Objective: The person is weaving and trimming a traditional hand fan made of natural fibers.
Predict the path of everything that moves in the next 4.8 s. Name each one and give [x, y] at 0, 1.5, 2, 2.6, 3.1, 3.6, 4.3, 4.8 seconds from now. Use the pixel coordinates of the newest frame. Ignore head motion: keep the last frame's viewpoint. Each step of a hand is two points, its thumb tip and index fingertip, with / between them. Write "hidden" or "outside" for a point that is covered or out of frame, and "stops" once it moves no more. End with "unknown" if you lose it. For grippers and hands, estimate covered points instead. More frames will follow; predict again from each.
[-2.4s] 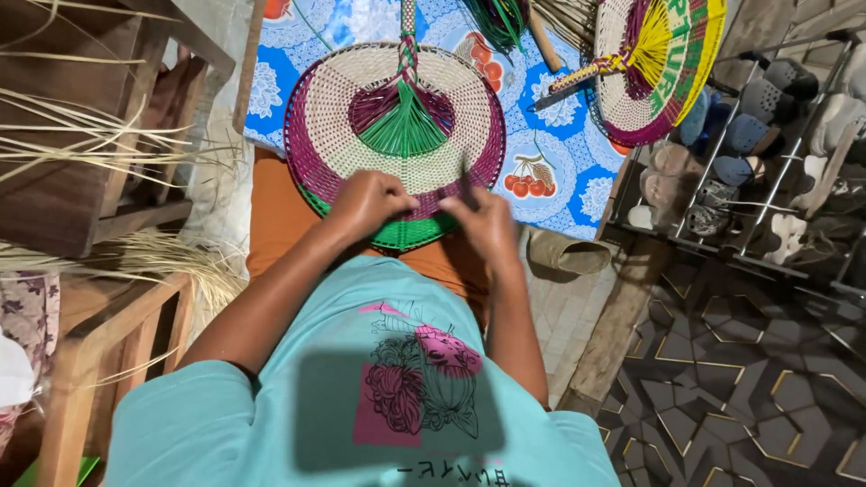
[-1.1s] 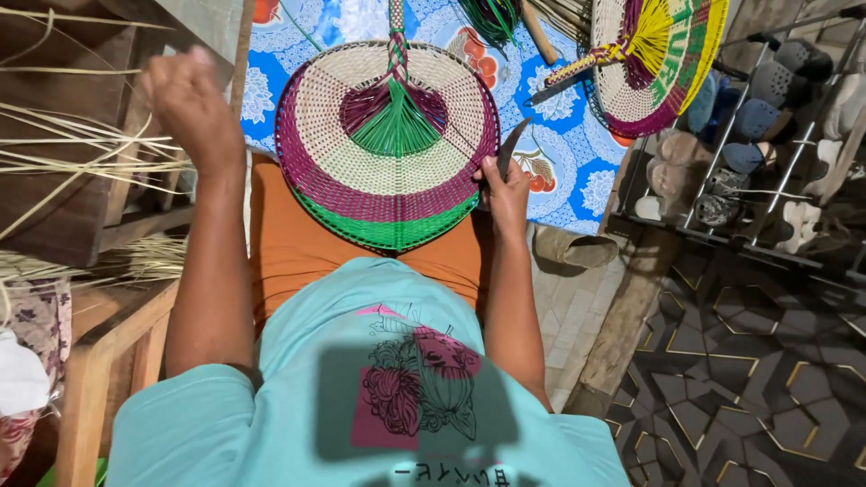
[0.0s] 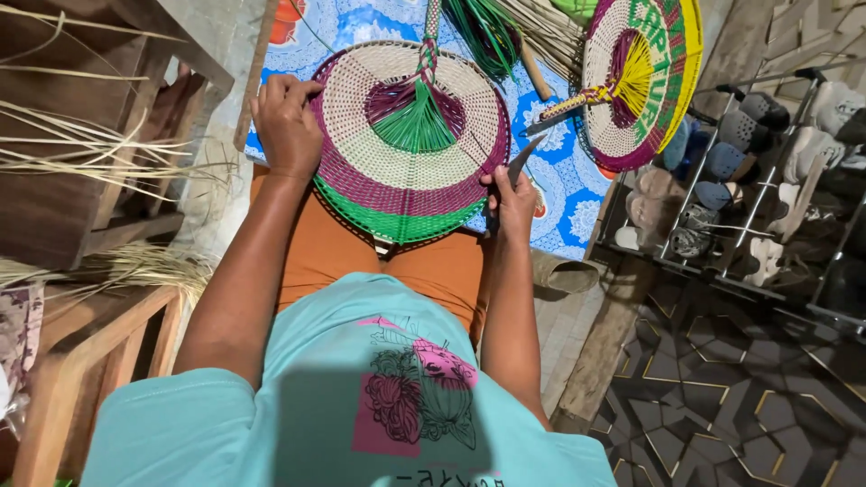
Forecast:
dark curved knife: [516, 168] [514, 167] [514, 174] [511, 175] [499, 182] [487, 174] stops
left hand: [295, 106]/[319, 88] [297, 108]/[320, 90] [291, 126]/[317, 104] [397, 188]/[394, 184] [408, 202]/[407, 187] [410, 199]/[408, 184] [421, 193]/[424, 193] [421, 190]/[427, 187]
right hand: [500, 167]/[497, 174] [499, 167]/[497, 174] [498, 172]/[495, 177] [496, 172]/[491, 182] [474, 195]/[488, 202] [471, 191]/[480, 195] stops

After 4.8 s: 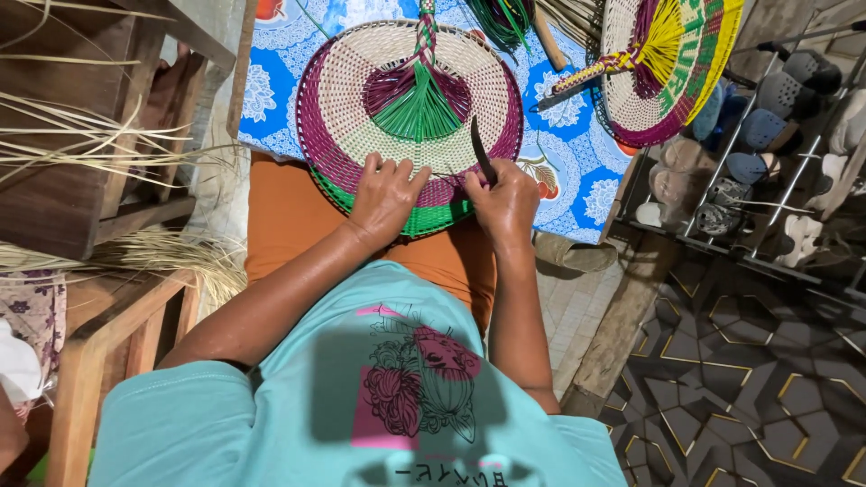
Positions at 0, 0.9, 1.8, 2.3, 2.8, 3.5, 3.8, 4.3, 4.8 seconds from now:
dark curved knife: [482, 158] [481, 159] [494, 148] [500, 146] [482, 148] [479, 149] [487, 151] [493, 152] [486, 149]
left hand: [419, 176]/[425, 173] [410, 182]/[424, 156] [407, 181]/[400, 180] [408, 182]/[399, 179] [407, 181]/[399, 179] [408, 181]/[399, 181] [407, 181]/[398, 181] [407, 181]/[399, 179] [407, 181]/[417, 177]
right hand: [468, 177]/[481, 185] [469, 176]/[480, 186] [474, 169]/[487, 174] [480, 168]/[492, 171] [470, 171]/[478, 173] stops

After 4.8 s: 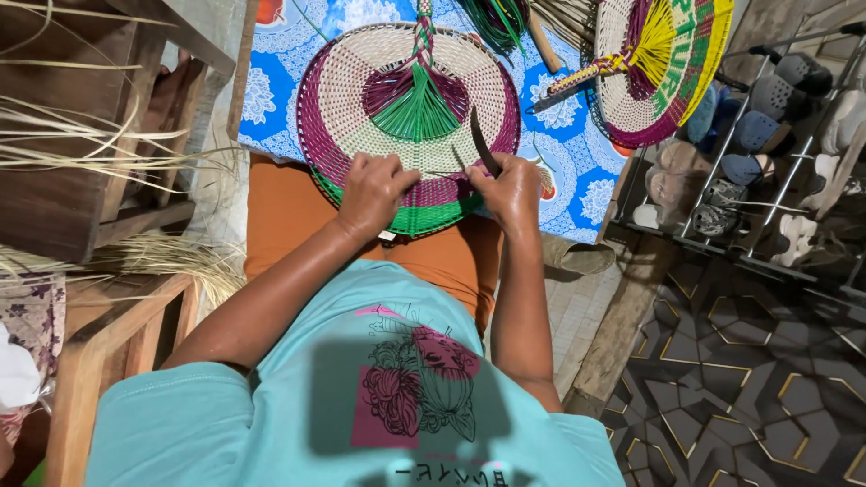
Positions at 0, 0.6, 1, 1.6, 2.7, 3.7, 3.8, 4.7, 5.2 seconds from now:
left hand: [406, 181]/[416, 178] [408, 181]/[420, 173] [404, 182]/[423, 165] [403, 185]/[423, 153] [407, 183]/[400, 180] [407, 183]/[400, 181] [407, 183]/[400, 181] [406, 182]/[400, 181] [407, 183]/[400, 170]

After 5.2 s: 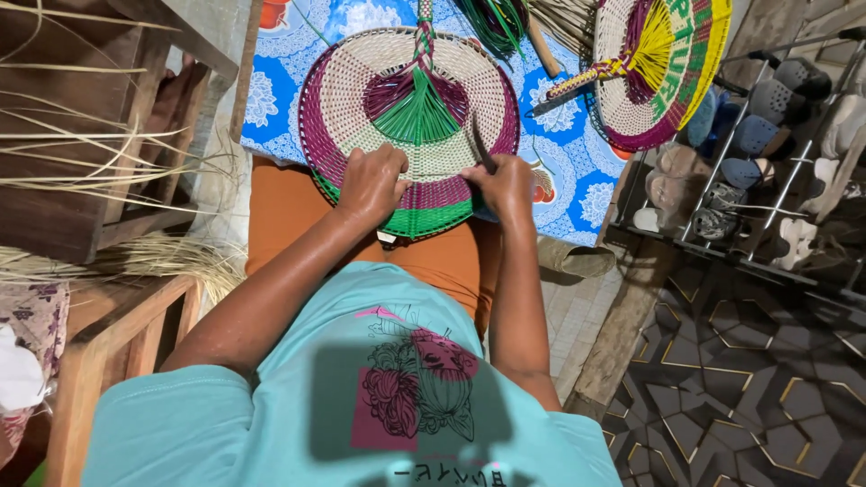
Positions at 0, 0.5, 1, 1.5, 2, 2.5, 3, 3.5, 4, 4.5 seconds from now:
dark curved knife: [483, 152] [454, 149] [451, 152] [453, 154] [463, 155] [478, 158] [487, 158] [491, 154] [493, 148] [472, 151]
thin purple fiber strand: [441, 177] [424, 179] [421, 177] [396, 180] [424, 185] [433, 176] [448, 178] [451, 177] [447, 176] [434, 179]
left hand: [408, 186]/[401, 173] [409, 186]/[401, 175] [401, 178]/[393, 182] [328, 181]/[323, 182] [397, 180]/[393, 180] [412, 182]/[410, 174] [399, 184]/[412, 181] [400, 185]/[411, 181] [402, 184]/[413, 180] [402, 183]/[402, 171]
right hand: [460, 179]/[477, 179] [439, 173]/[449, 173] [439, 175]/[449, 174] [442, 178]/[451, 174] [442, 187]/[451, 161] [452, 173]/[464, 181] [474, 174]/[477, 181] [479, 175]/[485, 185] [472, 173]/[488, 174] [452, 175]/[470, 174]

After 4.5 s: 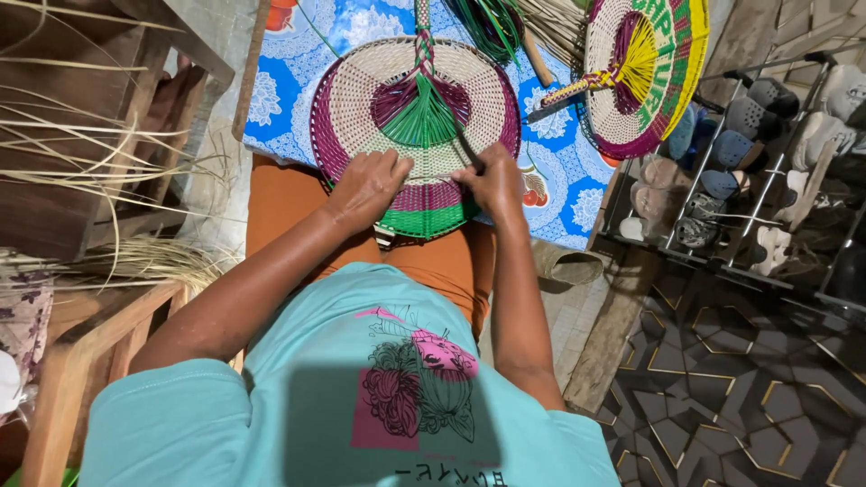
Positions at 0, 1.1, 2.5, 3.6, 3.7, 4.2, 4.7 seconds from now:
dark curved knife: [470, 153] [444, 152] [449, 164] [461, 159] [474, 160] [459, 160] [475, 160]
left hand: [401, 183]/[402, 172] [399, 181]/[396, 184] [438, 182]/[426, 182] [398, 176]/[390, 178] stops
right hand: [450, 176]/[467, 176] [430, 177]/[452, 162] [430, 185]/[437, 190] [452, 184]/[458, 191] [455, 185]/[464, 193] [442, 185]/[455, 195] [452, 185]/[466, 190]

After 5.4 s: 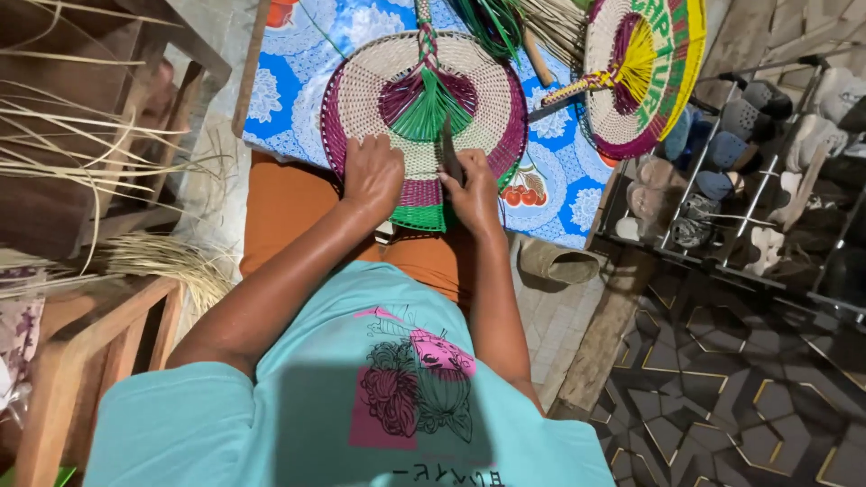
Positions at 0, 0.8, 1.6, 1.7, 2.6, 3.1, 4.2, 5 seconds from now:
dark curved knife: [449, 156] [450, 155] [465, 165] [471, 165] [474, 157] [470, 158] [428, 157] [432, 152]
thin purple fiber strand: [422, 176] [379, 174] [426, 175] [429, 175] [434, 174] [425, 174] [411, 174] [393, 167]
left hand: [395, 164]/[392, 166] [287, 178]/[284, 179] [398, 178]/[387, 178] [406, 178]/[398, 178] [396, 165]/[381, 155] [391, 162]/[382, 162] [396, 174]/[388, 168] [371, 160]/[368, 164]
right hand: [439, 178]/[443, 167] [429, 174]/[446, 171] [443, 180]/[444, 169] [445, 182]/[454, 177] [457, 182]/[467, 184] [450, 180]/[459, 188] [425, 182]/[433, 170] [410, 175]/[445, 159]

